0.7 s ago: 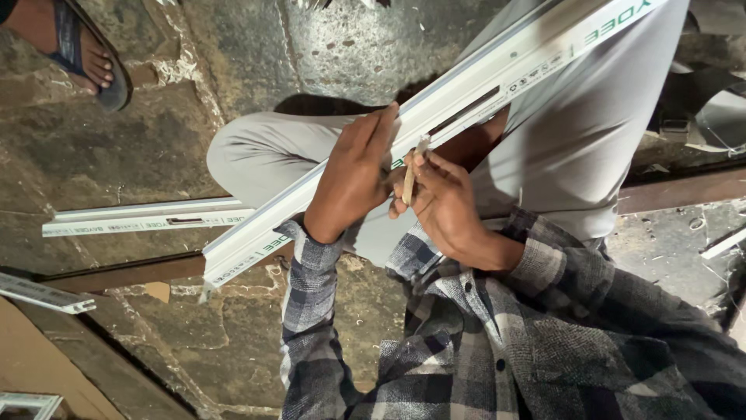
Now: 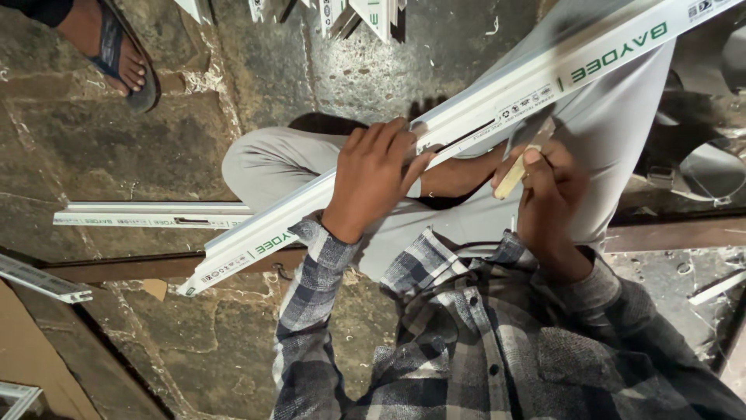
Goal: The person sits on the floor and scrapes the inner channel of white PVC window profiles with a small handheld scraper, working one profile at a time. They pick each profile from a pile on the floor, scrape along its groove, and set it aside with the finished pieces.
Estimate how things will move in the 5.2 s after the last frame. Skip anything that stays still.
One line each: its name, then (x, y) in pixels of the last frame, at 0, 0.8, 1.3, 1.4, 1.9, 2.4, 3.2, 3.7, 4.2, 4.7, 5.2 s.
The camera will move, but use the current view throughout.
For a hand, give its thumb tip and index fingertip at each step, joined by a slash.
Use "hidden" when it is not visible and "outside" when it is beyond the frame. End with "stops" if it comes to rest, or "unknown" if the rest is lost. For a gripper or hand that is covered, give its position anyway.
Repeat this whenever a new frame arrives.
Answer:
white PVC window profile with slot: (460, 131) (463, 124) (462, 129) (468, 130) (476, 156) (485, 135) (475, 134) stops
small wooden-handled scraper: (522, 161) (554, 126) (519, 140) (522, 147) (570, 150) (583, 137) (539, 139) (517, 155) (469, 194) (445, 197) (463, 196)
left hand: (429, 158)/(413, 131) (406, 134)/(394, 139) (420, 131)/(403, 90) (436, 157)/(416, 107) (445, 197)/(435, 150) (452, 175)/(417, 146) (444, 178)/(414, 140) (460, 177)/(419, 134) (447, 184)/(421, 131) (435, 185)/(421, 123) (430, 191)/(422, 127)
right hand: (533, 152)/(518, 157) (551, 123)/(538, 127) (516, 146)/(509, 133) (517, 154)/(516, 138) (570, 143)/(570, 145) (576, 144)/(570, 138) (542, 145)/(533, 151) (515, 163)/(505, 178) (468, 190)/(462, 204) (446, 187)/(431, 202) (467, 186)/(454, 202)

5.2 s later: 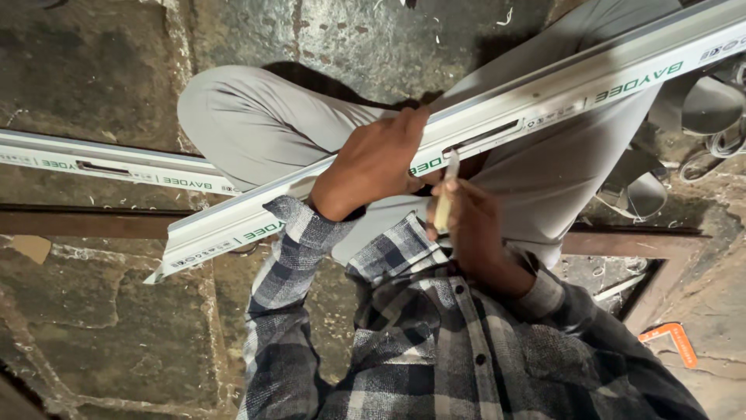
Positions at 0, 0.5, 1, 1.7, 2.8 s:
white PVC window profile with slot: (478, 128) (475, 125) (418, 143) (328, 149) (117, 177)
small wooden-handled scraper: (448, 191) (432, 187) hidden hidden (346, 251)
left hand: (417, 181)/(424, 113) (423, 175)/(418, 115) (372, 183)/(379, 125) (264, 209)/(232, 160) (228, 186)/(197, 179)
right hand: (454, 182)/(436, 195) (436, 179)/(421, 195) (525, 170)/(515, 174) (635, 51)/(652, 65) (348, 258)/(354, 241)

